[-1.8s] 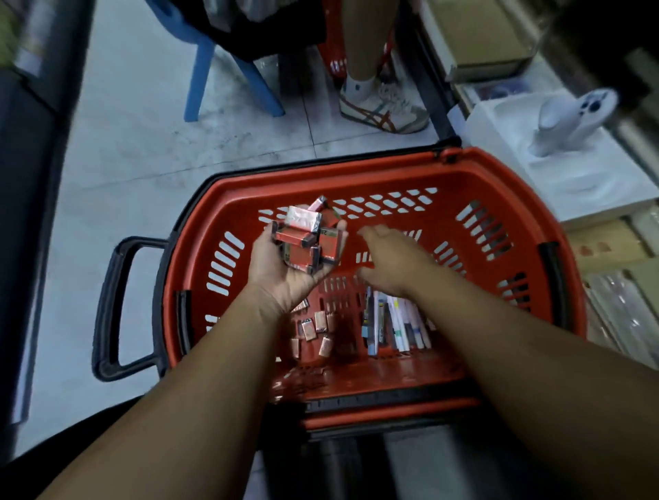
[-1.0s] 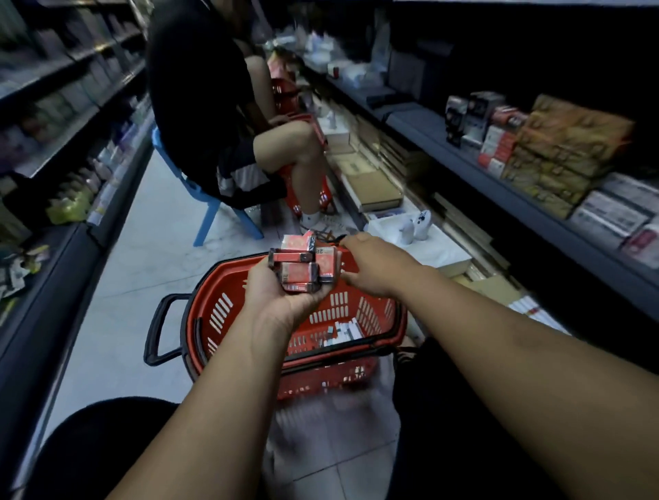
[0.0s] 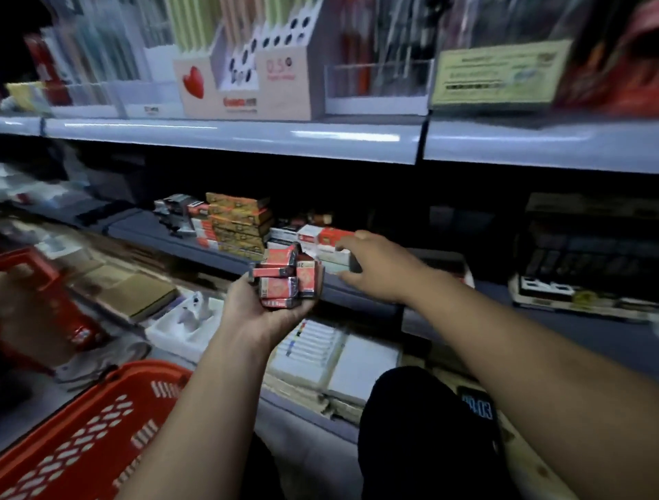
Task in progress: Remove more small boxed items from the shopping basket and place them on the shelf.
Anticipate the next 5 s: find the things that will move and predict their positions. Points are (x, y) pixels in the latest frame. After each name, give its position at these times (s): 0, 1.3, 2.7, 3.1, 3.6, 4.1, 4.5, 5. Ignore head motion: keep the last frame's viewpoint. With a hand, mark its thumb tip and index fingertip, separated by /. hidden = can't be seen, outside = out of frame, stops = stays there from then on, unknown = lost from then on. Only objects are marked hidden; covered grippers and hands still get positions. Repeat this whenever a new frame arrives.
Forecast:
bunch of small red boxed erasers: (284, 275) (373, 269) (363, 275) (362, 277) (361, 283) (362, 277) stops
small red boxed eraser 2: hidden hidden (367, 259) (367, 259) (370, 258) (401, 264) stops
left hand: (273, 268)/(300, 255) (368, 259)/(395, 257) (357, 259)/(382, 257) (358, 258)/(379, 257) (358, 258)/(377, 259) (357, 257)/(380, 259) (359, 256)/(381, 258) (363, 260)/(387, 263)
right hand: (339, 275)/(335, 247) (436, 259)/(429, 250) (452, 277)/(447, 279) (383, 259)/(379, 254) (382, 260)/(381, 252) (404, 255)/(398, 248) (405, 267)/(403, 259) (398, 256)/(392, 241)

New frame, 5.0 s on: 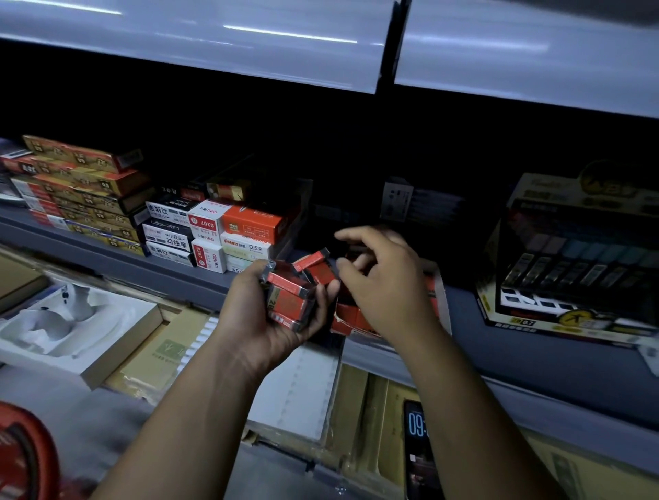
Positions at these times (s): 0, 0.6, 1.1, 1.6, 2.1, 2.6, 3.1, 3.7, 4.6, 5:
small red boxed eraser 3: (311, 260) (370, 248) (374, 269) stops
small red boxed eraser 4: (322, 273) (319, 273) (315, 271) (317, 272) (369, 245) (390, 270) hidden hidden hidden (392, 268)
small red boxed eraser 5: hidden hidden hidden hidden (313, 275) (313, 276) (314, 276) (309, 279) (382, 253) (416, 273)
left hand: (292, 262)/(328, 267) (293, 262)/(322, 258) (290, 260)/(316, 257) (295, 261)/(321, 259) (295, 261)/(317, 263) (295, 264)/(318, 265) (299, 264)/(322, 266) (303, 269)/(338, 267) (292, 264)/(322, 268) (293, 265)/(321, 269)
right hand: (344, 257)/(338, 233) (377, 255)/(364, 229) (394, 269)/(375, 253) (338, 265)/(333, 266) (372, 249)/(378, 255) (407, 268)/(404, 281) (346, 268)/(339, 268) (322, 278)/(309, 269) (402, 245)/(387, 241) (436, 263)/(425, 254)

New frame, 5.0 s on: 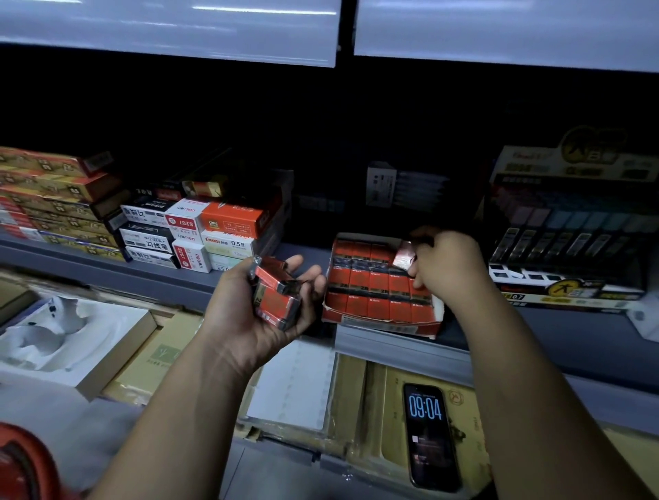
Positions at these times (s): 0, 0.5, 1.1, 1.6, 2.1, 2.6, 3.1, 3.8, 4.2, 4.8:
small red boxed eraser 6: hidden hidden hidden (261, 263) (271, 259) (393, 253) (419, 263) (415, 262) stops
small red boxed eraser 7: (272, 275) (272, 276) (275, 279) (269, 281) (272, 282) (275, 280) (276, 281) (276, 281) (276, 282) (287, 257)
right hand: (424, 245)/(413, 237) (399, 249)/(400, 251) (292, 257)/(278, 248) (281, 256)/(265, 248) (283, 250)/(273, 250) (402, 245)/(396, 230) (426, 245)/(411, 233) (395, 252)/(381, 244) (300, 277)/(275, 261) (293, 278)/(276, 236)

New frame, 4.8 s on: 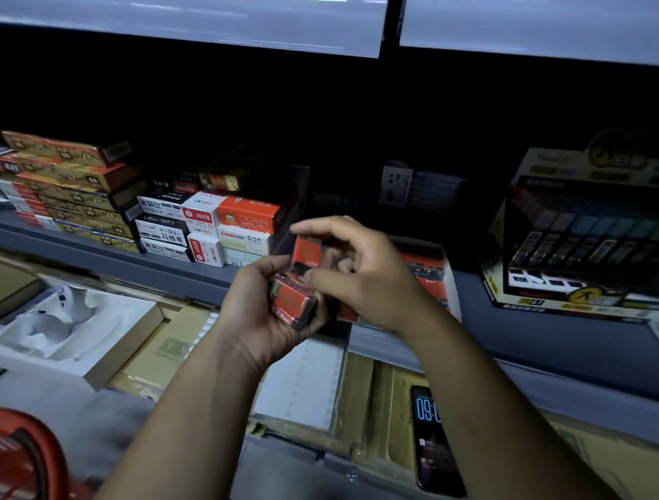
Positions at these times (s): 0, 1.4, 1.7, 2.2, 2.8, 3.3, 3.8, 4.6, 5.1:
small red boxed eraser 7: (307, 254) (355, 271) stops
small red boxed eraser 8: hidden (305, 276) (305, 276) (305, 267) (386, 256) (373, 272) hidden hidden (374, 273)
small red boxed eraser 9: hidden hidden hidden hidden (294, 300) (294, 302) (293, 302) (299, 286) (395, 255)
right hand: (312, 275)/(296, 232) (354, 277)/(356, 259) (309, 261)/(309, 272) (314, 243)/(324, 269) (403, 244)/(398, 246) (382, 268)/(387, 284) (313, 268)/(328, 276) (306, 282)/(314, 278) (400, 251)/(403, 239)

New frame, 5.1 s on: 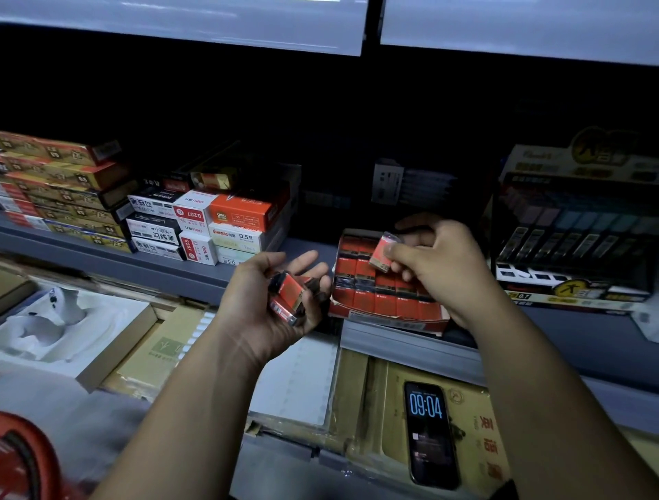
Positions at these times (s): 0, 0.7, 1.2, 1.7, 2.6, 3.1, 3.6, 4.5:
bunch of small red boxed erasers: (289, 298) (290, 299) (291, 300) (296, 309) (315, 305) (314, 304) (318, 304) (298, 296)
small red boxed eraser 9: (385, 252) (384, 272) stops
small red boxed eraser 11: hidden hidden hidden hidden (320, 304) (328, 295) (341, 277) (432, 265)
left hand: (294, 259)/(325, 257) (295, 259)/(326, 259) (296, 259)/(326, 260) (329, 252)/(330, 289) (325, 273)/(353, 287) (332, 291)/(353, 276) (336, 261)/(343, 251) (303, 247)/(320, 258)
right hand: (390, 247)/(393, 236) (386, 263)/(387, 260) (373, 286)/(384, 258) (324, 255)/(318, 272) (410, 256)/(416, 253) (407, 267)/(415, 258) (364, 253)/(363, 265) (433, 257)/(429, 243)

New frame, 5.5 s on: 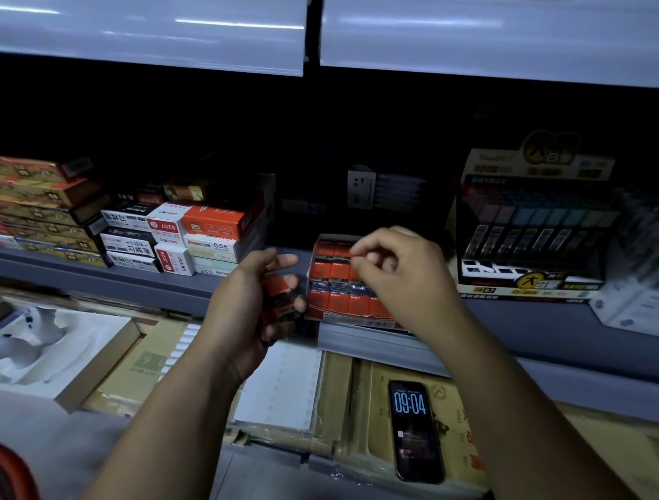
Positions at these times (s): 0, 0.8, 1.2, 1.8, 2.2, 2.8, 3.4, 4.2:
bunch of small red boxed erasers: (277, 301) (273, 310) (257, 306) (266, 307) (259, 315) hidden hidden hidden
small red boxed eraser 12: (275, 288) (305, 271) (327, 294) (314, 297) (314, 297) (314, 297) (314, 297) hidden
small red boxed eraser 13: hidden (278, 307) (261, 303) (270, 304) (277, 304) (337, 267) (338, 298) (338, 298)
small red boxed eraser 14: hidden hidden hidden hidden (257, 316) (244, 310) (260, 286) (346, 273)
left hand: (278, 253)/(296, 262) (259, 241)/(295, 260) (239, 248)/(273, 260) (252, 239)/(283, 258) (257, 230)/(298, 251) (244, 263)/(264, 255) (262, 287)/(252, 245) (326, 300)/(319, 285)
right hand: (357, 260)/(351, 258) (307, 260)/(310, 249) (333, 283)/(349, 296) (307, 275)/(308, 283) (276, 307)/(269, 283) (341, 257)/(350, 253) (344, 293)/(349, 287) (353, 259)/(360, 258)

